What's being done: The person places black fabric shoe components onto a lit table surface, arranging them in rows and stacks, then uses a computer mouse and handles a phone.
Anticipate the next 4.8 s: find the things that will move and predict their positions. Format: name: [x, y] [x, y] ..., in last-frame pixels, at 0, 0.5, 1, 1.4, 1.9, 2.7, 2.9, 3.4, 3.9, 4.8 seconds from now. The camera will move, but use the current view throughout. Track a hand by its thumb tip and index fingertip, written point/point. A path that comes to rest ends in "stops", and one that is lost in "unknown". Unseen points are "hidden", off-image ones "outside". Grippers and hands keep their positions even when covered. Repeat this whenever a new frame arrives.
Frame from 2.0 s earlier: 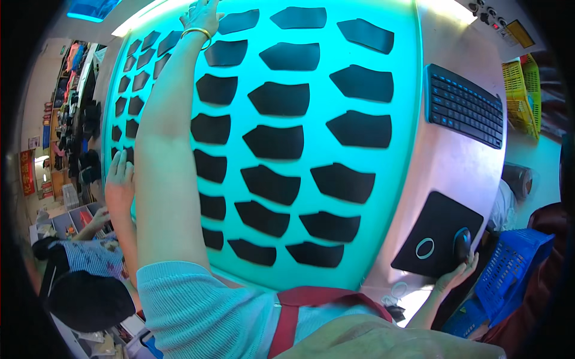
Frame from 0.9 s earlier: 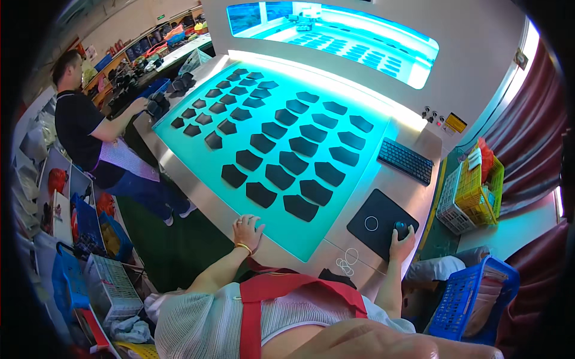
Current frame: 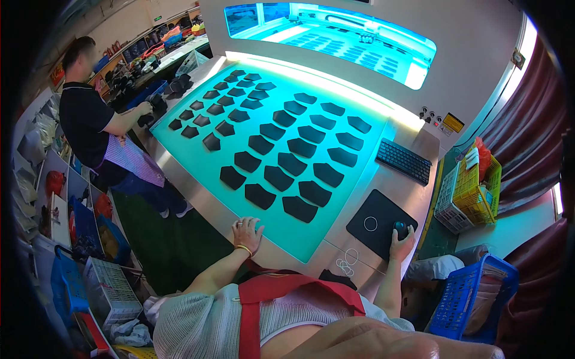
stack of black fabric pieces: hidden hidden hidden hidden hidden [139, 146] [139, 146] [139, 146] [139, 146] [209, 199]
right hand: [396, 231]/[411, 225] [400, 227]/[414, 224] [400, 227]/[413, 225] [399, 226]/[414, 223] [395, 227]/[412, 222] [394, 227]/[411, 222] [396, 227]/[412, 222] [395, 228]/[410, 224] [396, 226]/[411, 222] [407, 223]/[418, 222]

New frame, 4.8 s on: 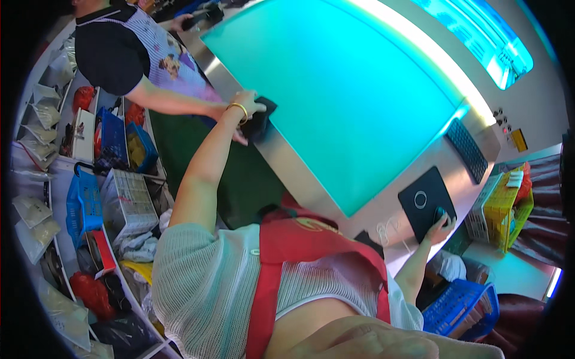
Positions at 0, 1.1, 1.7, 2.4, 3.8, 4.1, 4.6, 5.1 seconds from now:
stack of black fabric pieces: [258, 118] [270, 124] [308, 188] stops
left hand: [261, 104]/[254, 95] [276, 130]/[257, 92] [294, 198]/[304, 162] [300, 188]/[306, 168] [299, 181]/[306, 170] stops

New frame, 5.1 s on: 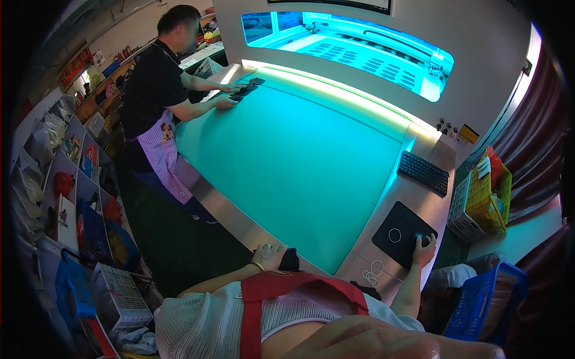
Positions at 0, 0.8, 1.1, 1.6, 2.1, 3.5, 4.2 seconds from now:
stack of black fabric pieces: [289, 260] [289, 260] [290, 260] [290, 260] [289, 259] [287, 196] [322, 119]
left hand: [280, 258]/[284, 246] [281, 257]/[284, 246] [281, 257]/[284, 246] [281, 258]/[284, 246] [280, 257]/[284, 245] [272, 209]/[290, 182] [314, 121]/[321, 112]
right hand: [420, 237]/[433, 234] [421, 237]/[433, 234] [421, 237]/[434, 234] [421, 237]/[434, 235] [421, 236]/[434, 233] [288, 194]/[305, 188] [323, 109]/[330, 111]

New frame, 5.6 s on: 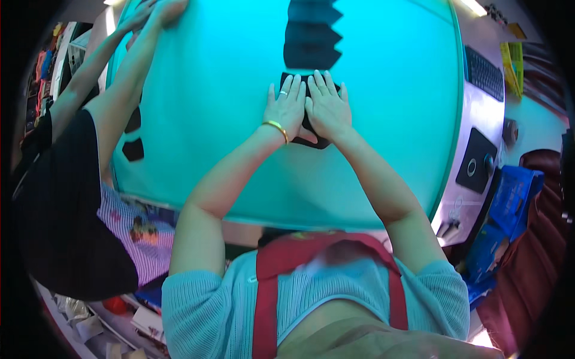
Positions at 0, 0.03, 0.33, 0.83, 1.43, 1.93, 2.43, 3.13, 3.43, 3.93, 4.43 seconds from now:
stack of black fabric pieces: [305, 109] [304, 118] [301, 184] [377, 20] [373, 60] [347, 183] [418, 16] hidden hidden hidden hidden
black fabric shoe piece: hidden hidden [308, 153] [308, 153] [308, 153] [308, 153] [308, 153] [308, 153] [308, 153] [305, 174] [299, 179]
black fabric shoe piece: hidden hidden hidden hidden hidden [365, 147] [366, 156] [365, 148] [359, 156] [359, 173] [359, 189]
left hand: [313, 135]/[303, 77] [310, 153]/[300, 96] [302, 194]/[298, 169] [374, 31]/[364, 0] [372, 80]/[369, 35] [348, 195]/[349, 180] [363, 170]/[368, 149] [361, 155]/[368, 137] [359, 173]/[360, 155] [300, 174]/[300, 165] [307, 129]/[304, 120]
right hand: [309, 93]/[313, 71] [306, 111]/[311, 89] [301, 181]/[304, 172] outside/[378, 2] [376, 49]/[381, 36] [357, 185]/[358, 177] outside/[424, 3] unknown

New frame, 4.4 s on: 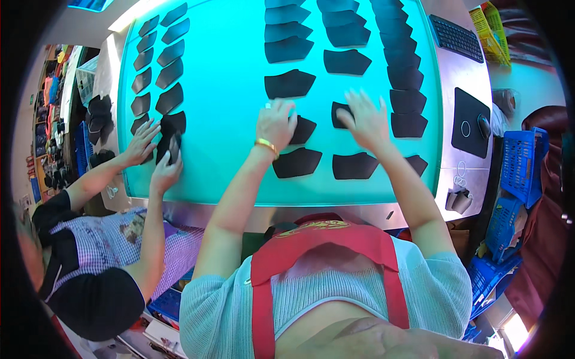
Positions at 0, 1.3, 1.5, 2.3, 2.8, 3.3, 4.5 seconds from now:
small bunch of black fabric pieces: hidden [285, 1] outside outside outside [345, 113] [351, 201]
left hand: [298, 117]/[295, 108] [300, 43]/[296, 39] [301, 39]/[297, 33] outside outside [333, 119]/[337, 106] [341, 205]/[343, 194]
right hand: [338, 115]/[346, 92] outside outside outside outside outside [350, 87]/[354, 63]

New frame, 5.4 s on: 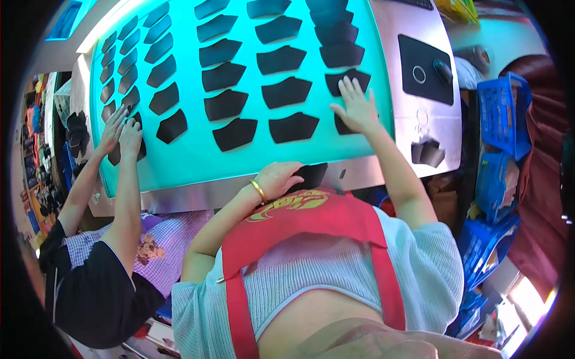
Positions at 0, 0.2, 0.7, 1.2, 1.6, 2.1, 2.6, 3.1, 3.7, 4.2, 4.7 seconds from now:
small bunch of black fabric pieces: [311, 176] [328, 171] [348, 105] [349, 62] [329, 40] [342, 128] [347, 154] [359, 167] [342, 176] [324, 178] [324, 181]
left hand: [301, 180]/[300, 168] [322, 175]/[320, 162] [341, 110]/[337, 102] [344, 74]/[340, 51] [318, 48]/[322, 34] [338, 144]/[334, 134] [342, 169]/[337, 162] [350, 182]/[348, 175] [332, 192]/[329, 184] [319, 195]/[312, 173] [316, 198]/[312, 181]
right hand: [332, 104]/[342, 81] [337, 74]/[340, 62] [336, 21]/[334, 11] outside [320, 10]/[312, 10] outside [324, 25]/[323, 14] unknown

